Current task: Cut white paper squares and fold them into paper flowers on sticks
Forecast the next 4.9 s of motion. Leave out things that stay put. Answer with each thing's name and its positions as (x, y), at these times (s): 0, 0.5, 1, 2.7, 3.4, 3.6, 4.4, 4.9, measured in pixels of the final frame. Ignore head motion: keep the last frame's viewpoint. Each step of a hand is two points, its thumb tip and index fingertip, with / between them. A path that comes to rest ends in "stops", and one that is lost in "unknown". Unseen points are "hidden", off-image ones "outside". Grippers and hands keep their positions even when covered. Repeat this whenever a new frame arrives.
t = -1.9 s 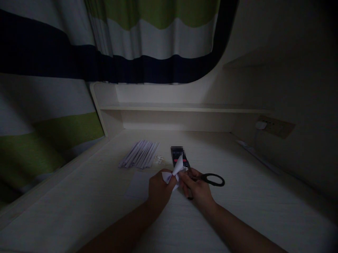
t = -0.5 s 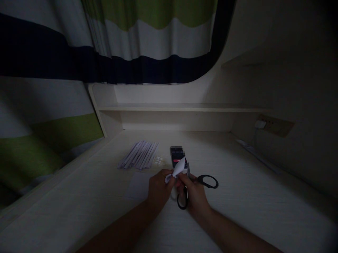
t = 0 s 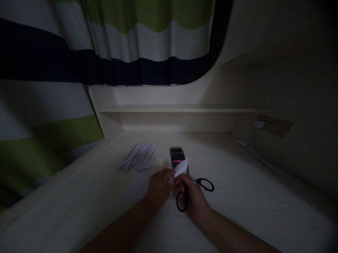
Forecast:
black-handled scissors: (193, 186) (194, 185) (177, 187) (166, 202) stops
folded white paper flower: (179, 170) (174, 171) (143, 156) hidden (168, 170) (170, 171) stops
left hand: (172, 177)/(175, 172) (172, 174)/(174, 178) (144, 157)/(144, 162) unknown
right hand: (181, 172)/(179, 179) (181, 172)/(180, 180) (178, 186)/(174, 184) (159, 169)/(157, 169) (179, 176)/(175, 175) (180, 177)/(175, 175) (180, 178)/(174, 176) (177, 178)/(174, 175)

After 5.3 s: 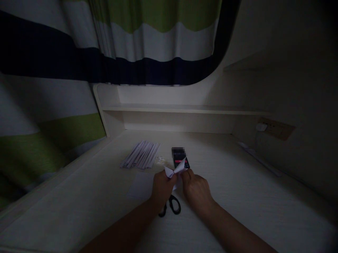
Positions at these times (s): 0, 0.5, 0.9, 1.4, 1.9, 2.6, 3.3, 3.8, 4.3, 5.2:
folded white paper flower: (176, 171) (179, 172) (178, 171) (179, 172) (176, 171) (182, 168) (188, 168) (194, 164) (193, 164) (190, 168)
white paper stick: hidden hidden hidden hidden hidden hidden hidden (161, 143) (161, 170) (168, 189)
left hand: (176, 175)/(175, 180) (177, 176)/(179, 178) (176, 176)/(178, 179) (177, 176)/(179, 177) (176, 175)/(177, 179) (181, 177)/(182, 173) (152, 165)/(153, 165) (160, 158)/(162, 158) (167, 161)/(166, 160) (176, 167)/(180, 172)
right hand: (185, 177)/(182, 179) (182, 176)/(183, 180) (182, 182)/(177, 182) (181, 175)/(180, 180) (182, 177)/(178, 176) (187, 174)/(185, 174) (192, 170)/(189, 170) (196, 164)/(194, 167) (195, 165)/(194, 167) (192, 170)/(191, 171)

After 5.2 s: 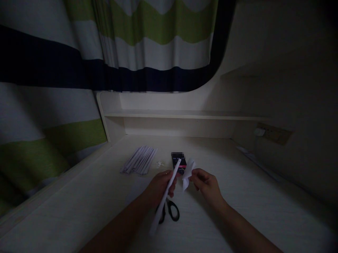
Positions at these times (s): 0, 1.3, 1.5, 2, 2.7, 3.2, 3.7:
folded white paper flower: (188, 174) (188, 174) (187, 175) (188, 177) (158, 154) (159, 151) (157, 149)
white paper stick: (166, 195) (174, 180) (174, 181) (177, 181) (166, 192) (172, 187) (173, 176)
left hand: (175, 172)/(178, 177) (178, 182)/(181, 170) (179, 183)/(183, 175) (181, 183)/(185, 180) (163, 166)/(162, 166) (168, 169)/(169, 168) (168, 168)/(168, 166)
right hand: (190, 175)/(189, 177) (193, 178)/(190, 178) (194, 179)/(190, 178) (192, 176)/(190, 179) (167, 195)/(169, 203) (172, 193)/(172, 195) (181, 187)/(178, 186)

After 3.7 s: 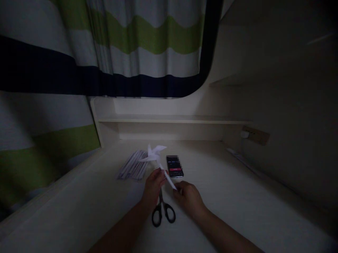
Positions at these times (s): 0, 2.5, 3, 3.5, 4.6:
folded white paper flower: (153, 154) hidden hidden (230, 150) (227, 150)
white paper stick: (168, 179) hidden hidden (239, 160) (235, 161)

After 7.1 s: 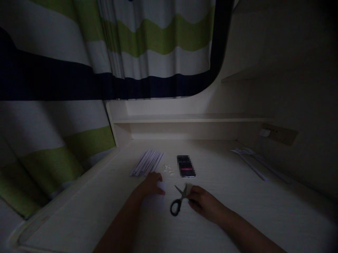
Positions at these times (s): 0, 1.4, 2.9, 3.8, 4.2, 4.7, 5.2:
black-handled scissors: (182, 199) (183, 198) (187, 200) (187, 200) (187, 200) (189, 200) (196, 183)
white paper square: (155, 197) (155, 197) (193, 183) (191, 177) (186, 173) (174, 166) (179, 166)
left hand: (163, 195)/(162, 183) (164, 182)/(162, 182) (184, 190)/(183, 180) (181, 177)/(182, 180) (181, 177)/(182, 183) (170, 170)/(171, 170) (174, 170)/(174, 169)
right hand: (190, 202)/(182, 199) (190, 202)/(184, 201) (195, 186)/(193, 183) (197, 181)/(205, 190) (196, 183)/(199, 194) (199, 205)/(195, 199) (199, 185)/(198, 184)

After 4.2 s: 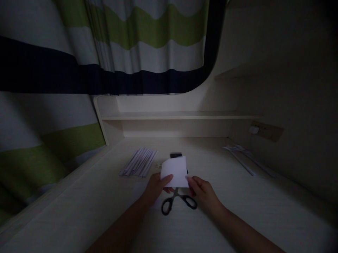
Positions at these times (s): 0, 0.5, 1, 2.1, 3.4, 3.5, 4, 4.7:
black-handled scissors: (178, 199) (181, 199) (187, 182) (179, 184) (191, 176) (189, 177) (184, 187) (183, 189)
white paper square: (175, 172) (162, 165) (167, 166) (168, 165) (163, 161) (163, 161) (160, 163) (162, 164)
left hand: (173, 176)/(174, 182) (162, 169)/(163, 169) (166, 169)/(166, 167) (169, 170)/(171, 168) unknown
right hand: (187, 181)/(190, 192) (191, 203)/(186, 197) (191, 183)/(190, 182) (181, 189)/(178, 180) (188, 178)/(188, 175) (186, 180)/(184, 177) (183, 191)/(179, 187) (182, 192)/(178, 189)

